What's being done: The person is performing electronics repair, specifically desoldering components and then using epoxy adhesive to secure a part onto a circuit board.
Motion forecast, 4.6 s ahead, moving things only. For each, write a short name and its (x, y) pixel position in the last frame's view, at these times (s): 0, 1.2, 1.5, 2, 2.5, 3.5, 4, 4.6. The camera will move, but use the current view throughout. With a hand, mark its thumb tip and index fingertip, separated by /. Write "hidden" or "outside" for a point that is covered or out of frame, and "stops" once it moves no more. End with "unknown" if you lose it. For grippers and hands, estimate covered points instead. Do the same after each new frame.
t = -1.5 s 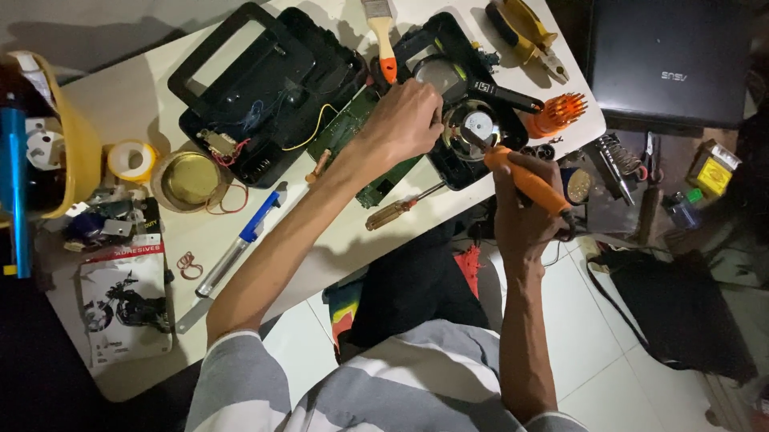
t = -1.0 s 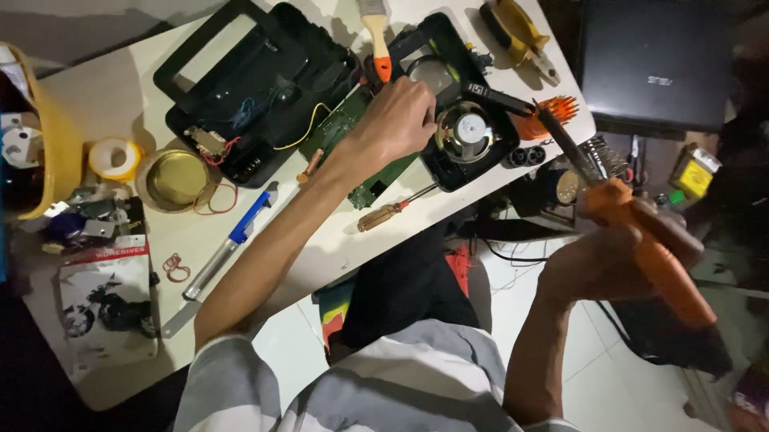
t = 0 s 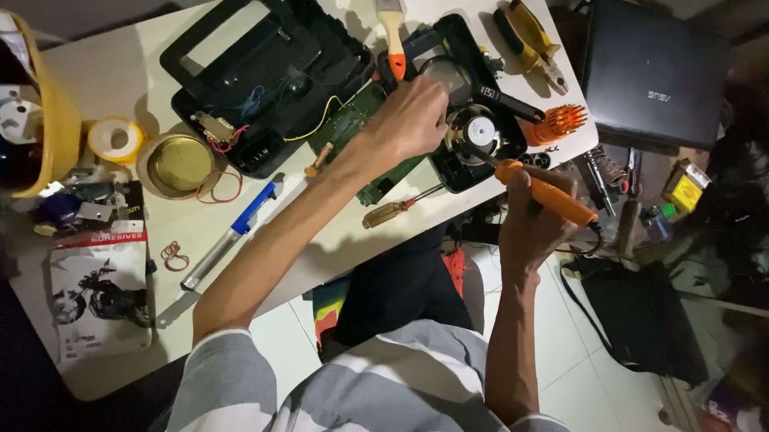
orange soldering iron: (535, 188) (544, 195) (548, 207) (525, 202) (526, 203) (527, 205) (523, 198) (522, 196)
right hand: (521, 168)/(525, 177) (535, 173)/(540, 179) (546, 197)/(554, 192) (513, 183)/(524, 183) (514, 185)/(521, 188) (516, 184)/(524, 187) (515, 177)/(521, 186) (515, 177)/(520, 182)

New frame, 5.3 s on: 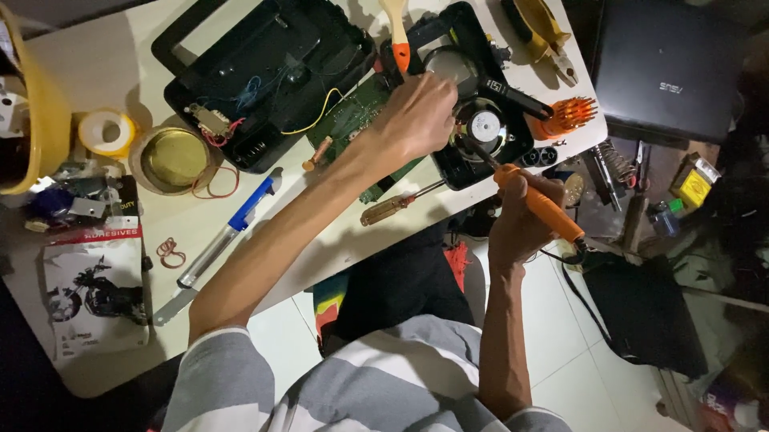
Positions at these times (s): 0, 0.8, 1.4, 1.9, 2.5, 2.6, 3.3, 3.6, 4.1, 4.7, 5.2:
orange soldering iron: (526, 193) (528, 193) (530, 194) (528, 194) (527, 193) (527, 193) (532, 195) (540, 200) (636, 197) (584, 96) (553, 74)
left hand: (438, 111)/(438, 111) (439, 113)/(438, 109) (440, 112)/(438, 109) (443, 116)/(440, 111) (441, 113)/(439, 113) (440, 113)/(440, 112) (440, 114)/(435, 114) (436, 114)/(434, 114) (433, 105)/(438, 106) (432, 120)/(433, 116) (423, 112)/(460, 80)
right hand: (520, 175)/(524, 182) (521, 175)/(525, 182) (523, 174)/(526, 181) (521, 175)/(525, 180) (521, 172)/(525, 180) (521, 171)/(527, 179) (524, 173)/(530, 181) (534, 180)/(536, 186) (634, 170)/(618, 181) (571, 82)/(571, 94) (532, 64)/(539, 76)

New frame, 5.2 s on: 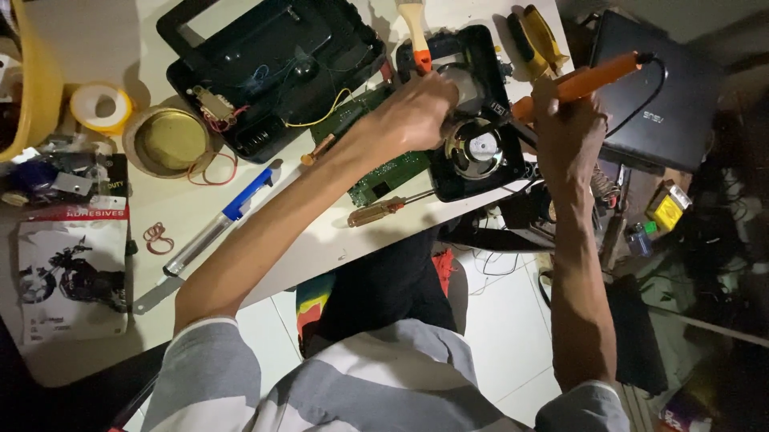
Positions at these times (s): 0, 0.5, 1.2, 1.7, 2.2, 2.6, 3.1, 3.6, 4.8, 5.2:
orange soldering iron: (559, 92) (565, 60) (537, 64) (533, 66) (530, 68) (530, 67) (577, 59) (686, 290) (715, 358) (725, 331)
thin wire: hidden hidden hidden hidden hidden hidden hidden hidden (531, 252) (541, 309)
left hand: (431, 120)/(468, 92) (427, 120)/(435, 119) (434, 116)/(444, 108) (433, 114)/(451, 99) (426, 118)/(457, 95) (423, 120)/(453, 97) (429, 117)/(464, 93) (516, 115)/(521, 106) (546, 231)/(548, 214) (555, 296)/(554, 286)
right hand: (541, 82)/(545, 94) (538, 44)/(548, 68) (518, 58)/(530, 76) (516, 62)/(524, 78) (511, 65)/(522, 79) (508, 62)/(521, 76) (552, 54)/(554, 68) (645, 262)/(669, 262) (689, 337)/(679, 325) (696, 303)/(684, 292)

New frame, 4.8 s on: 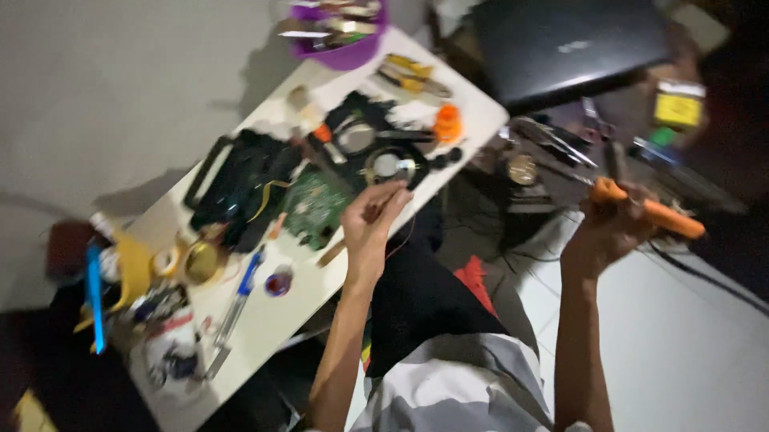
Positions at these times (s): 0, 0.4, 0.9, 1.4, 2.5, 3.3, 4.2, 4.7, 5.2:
orange soldering iron: (631, 204) (632, 172) (567, 140) (553, 148) (539, 144) stops
thin wire: (410, 218) (464, 255) (483, 254) (505, 246) (500, 245) (489, 252) (478, 247) (482, 256) (484, 258)
left hand: (405, 198)/(404, 185) (466, 238)/(465, 230) (491, 242)/(486, 236) (508, 231)/(504, 226) (500, 243)/(498, 242) (490, 231)/(490, 229) (457, 233)/(456, 229) (473, 244)/(469, 240) (481, 258)/(482, 253)
right hand: (638, 197)/(630, 191) (630, 161)/(619, 159) (561, 129)/(563, 133) (549, 155)/(545, 158) (506, 240)/(504, 235) (487, 259)/(490, 250) (513, 255)/(502, 248) (508, 255)/(500, 256) (494, 261)/(489, 259)

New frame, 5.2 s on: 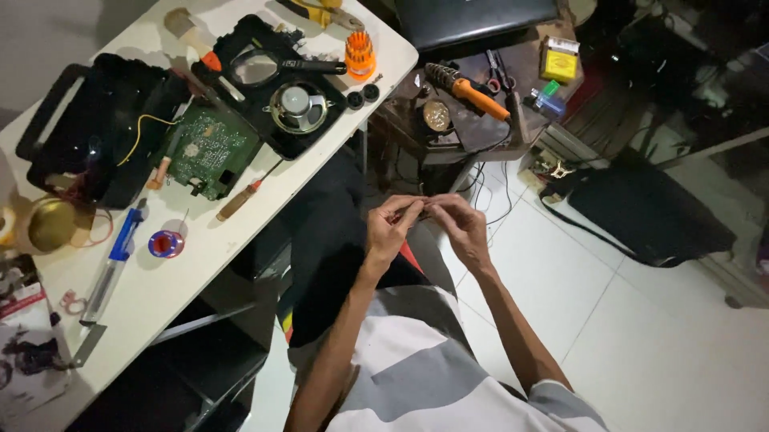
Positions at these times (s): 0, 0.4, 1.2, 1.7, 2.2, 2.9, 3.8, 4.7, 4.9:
thin wire: (425, 206) (440, 215) (429, 219) (430, 209) hidden hidden hidden hidden hidden
left hand: (422, 206)/(423, 202) (413, 214)/(416, 207) (403, 214)/(407, 210) (415, 215)/(416, 212) (370, 237)/(392, 238) (264, 128)/(272, 120) (267, 144)/(277, 122) (149, 107)/(141, 77) (162, 109)/(156, 84)
right hand: (435, 208)/(430, 207) (527, 175)/(524, 172) (536, 99)/(538, 94) (464, 207)/(465, 196) (360, 261)/(345, 230) (344, 245)/(335, 232) (346, 244)/(338, 233) (446, 157)/(439, 160) (473, 124)/(477, 122)

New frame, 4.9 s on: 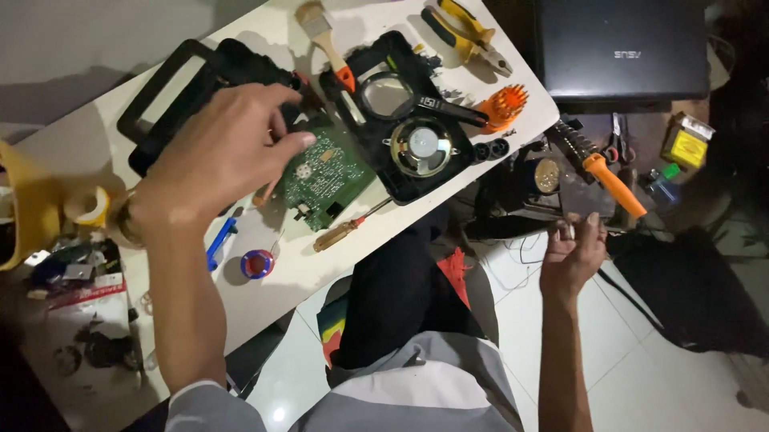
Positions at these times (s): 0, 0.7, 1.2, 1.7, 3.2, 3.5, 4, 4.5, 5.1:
left hand: (296, 140)/(290, 101) (185, 122)/(162, 77) (116, 80)/(98, 101) (91, 85)/(43, 65) (308, 120)/(265, 91) (320, 121)/(260, 25) (340, 108)/(330, 76) outside outside
right hand: (589, 219)/(591, 215) (581, 200)/(588, 179) (449, 251)/(448, 264) (408, 272)/(418, 280) (395, 273)/(409, 286) (394, 266)/(406, 277) (398, 253)/(411, 266) (397, 244)/(409, 252) (384, 251)/(393, 260)

